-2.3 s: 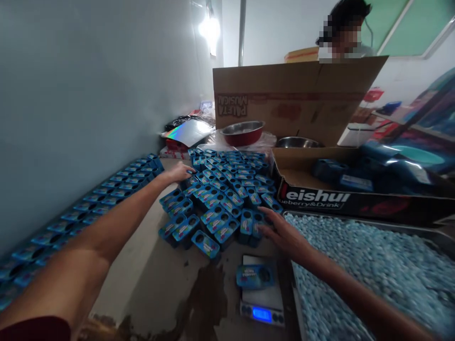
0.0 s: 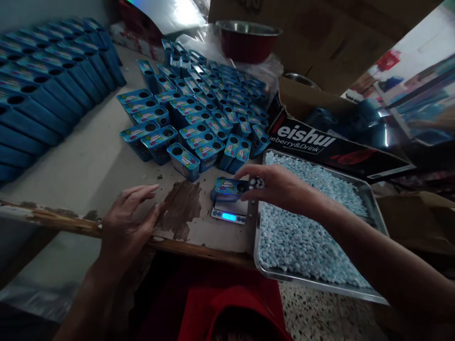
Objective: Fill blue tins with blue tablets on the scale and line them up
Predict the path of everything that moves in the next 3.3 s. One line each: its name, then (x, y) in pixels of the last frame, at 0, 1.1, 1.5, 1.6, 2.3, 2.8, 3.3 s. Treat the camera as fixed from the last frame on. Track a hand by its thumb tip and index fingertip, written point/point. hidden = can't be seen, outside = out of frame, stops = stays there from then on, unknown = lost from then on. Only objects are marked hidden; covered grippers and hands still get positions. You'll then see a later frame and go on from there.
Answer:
blue tin: (242, 154) (242, 154) (242, 154) (242, 154) (242, 154) (240, 155) (249, 180)
handful of blue tablets: (256, 183) (267, 184) (262, 179) (259, 181) hidden hidden hidden
left hand: (161, 201)/(159, 187) (196, 208)/(195, 191) (215, 196)/(214, 172) (215, 196)/(214, 172) (219, 199)/(217, 178) (230, 197)/(233, 169) (227, 201)/(231, 184)
right hand: (242, 194)/(237, 184) (265, 180)/(260, 178) (247, 185)/(241, 185) (246, 189)/(237, 182) (271, 154)/(270, 158) (253, 153)/(248, 150) (259, 180)/(259, 181)

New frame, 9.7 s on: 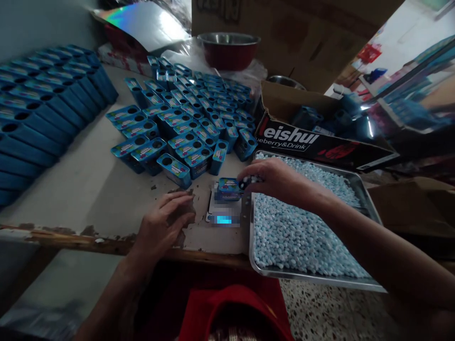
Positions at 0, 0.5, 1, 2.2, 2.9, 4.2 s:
blue tin: (231, 188) (231, 188) (231, 188) (231, 188) (231, 188) (176, 217)
handful of blue tablets: (250, 181) (284, 175) (274, 185) (257, 179) hidden hidden
left hand: (190, 212)/(194, 202) (189, 212)/(191, 202) (200, 203)/(200, 189) (215, 184)/(214, 182) (206, 191)/(205, 185) (185, 219)/(181, 203)
right hand: (244, 190)/(237, 184) (277, 173)/(278, 171) (264, 178)/(261, 180) (248, 187)/(237, 182) (246, 171)/(247, 177) (229, 158)/(229, 156)

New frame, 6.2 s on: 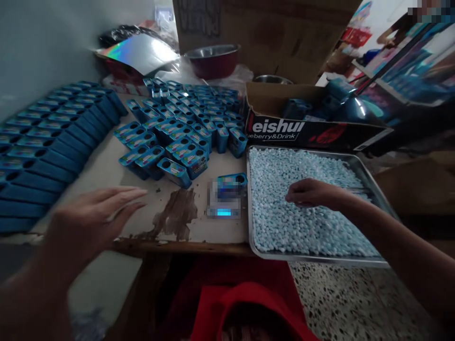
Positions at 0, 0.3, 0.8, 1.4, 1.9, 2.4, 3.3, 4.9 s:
handful of blue tablets: hidden (278, 195) (245, 174) hidden hidden hidden hidden hidden
handful of blue tablets: hidden hidden hidden hidden (278, 189) (248, 173) hidden hidden
left hand: (137, 205)/(146, 192) (181, 212)/(184, 199) (183, 206)/(187, 194) (188, 212)/(192, 205) (195, 216)/(199, 208) (190, 210)/(194, 204) (195, 212)/(200, 205) (184, 215)/(187, 207)
right hand: (283, 201)/(295, 204) (276, 200)/(271, 195) (244, 176)/(239, 182) (285, 213)/(278, 208) (275, 198)/(274, 197) (247, 177)/(241, 182) (272, 186)/(270, 184) (269, 212)/(263, 201)

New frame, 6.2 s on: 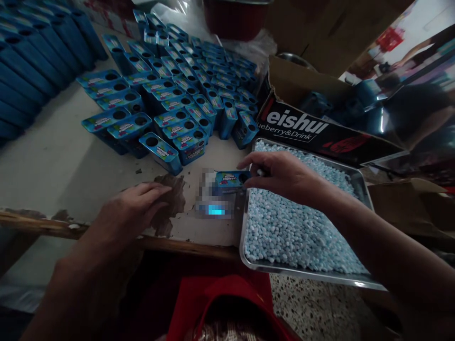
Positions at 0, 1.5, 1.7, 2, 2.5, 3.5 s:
handful of blue tablets: (259, 172) (259, 175) (273, 173) hidden hidden hidden
handful of blue tablets: hidden hidden hidden hidden (283, 199) (274, 164)
right hand: (245, 183)/(238, 171) (251, 178)/(238, 179) (263, 172)/(254, 177) (270, 216)/(265, 214) (280, 204)/(276, 199) (260, 169)/(259, 166)

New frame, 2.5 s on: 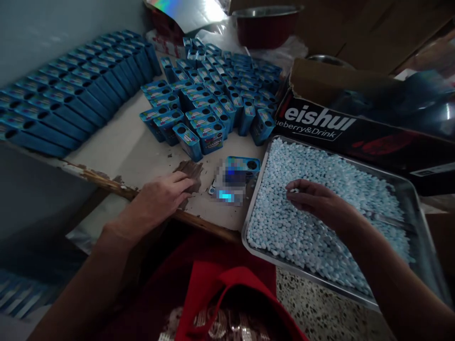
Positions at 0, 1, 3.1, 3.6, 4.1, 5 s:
blue tin: (242, 169) (242, 169) (242, 169) (242, 169) (242, 169) (210, 180)
handful of blue tablets: (293, 191) (280, 150) (271, 147) (296, 170) (273, 153) hidden
right hand: (288, 194)/(286, 192) (266, 154)/(267, 152) (262, 149)/(261, 143) (292, 174)/(297, 163) (268, 147)/(266, 149) (229, 136)/(227, 132)

